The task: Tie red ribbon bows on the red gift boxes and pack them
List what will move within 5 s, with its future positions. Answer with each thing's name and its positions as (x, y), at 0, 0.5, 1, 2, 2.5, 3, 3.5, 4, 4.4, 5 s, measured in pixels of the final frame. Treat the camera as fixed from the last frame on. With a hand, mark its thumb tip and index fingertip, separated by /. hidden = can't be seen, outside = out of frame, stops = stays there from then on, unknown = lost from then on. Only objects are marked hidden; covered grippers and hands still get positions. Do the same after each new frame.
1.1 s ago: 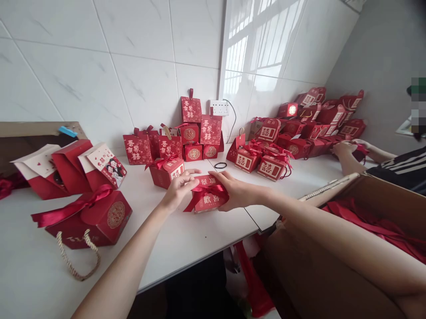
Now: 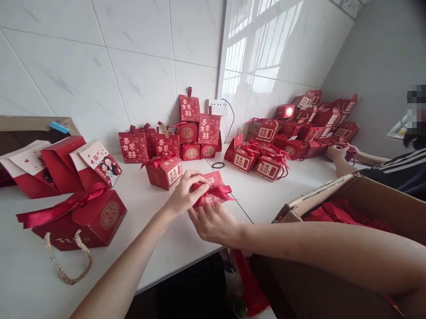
red gift box with red ribbon bow: (210, 191) (209, 186) (212, 187) (208, 187) (210, 189) (209, 183) (209, 186) (208, 183) stops
left hand: (207, 184)/(209, 186) (207, 188)/(206, 184) (209, 189)/(207, 189) (205, 189)/(203, 187) (208, 189)/(204, 188) (201, 178)/(196, 177) (200, 180)/(191, 180) (198, 173)/(190, 180) (194, 177)/(192, 183) (194, 180)/(191, 185)
right hand: (200, 212)/(195, 207) (198, 213)/(204, 222) (196, 222)/(204, 233) (217, 192)/(225, 195) (219, 177)/(229, 191) (219, 182)/(228, 188) (221, 184)/(229, 188) (220, 185)/(228, 189) (221, 184)/(229, 188) (222, 179)/(231, 183)

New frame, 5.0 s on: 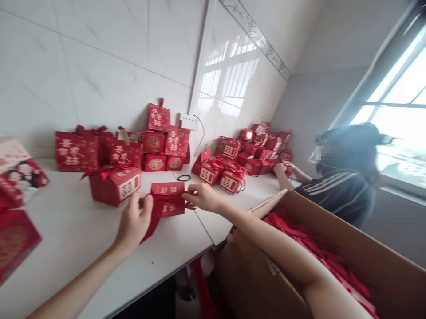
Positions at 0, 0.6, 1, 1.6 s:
left hand: (152, 197)/(148, 202) (153, 199)/(148, 210) (152, 200)/(146, 210) (152, 202)/(145, 213)

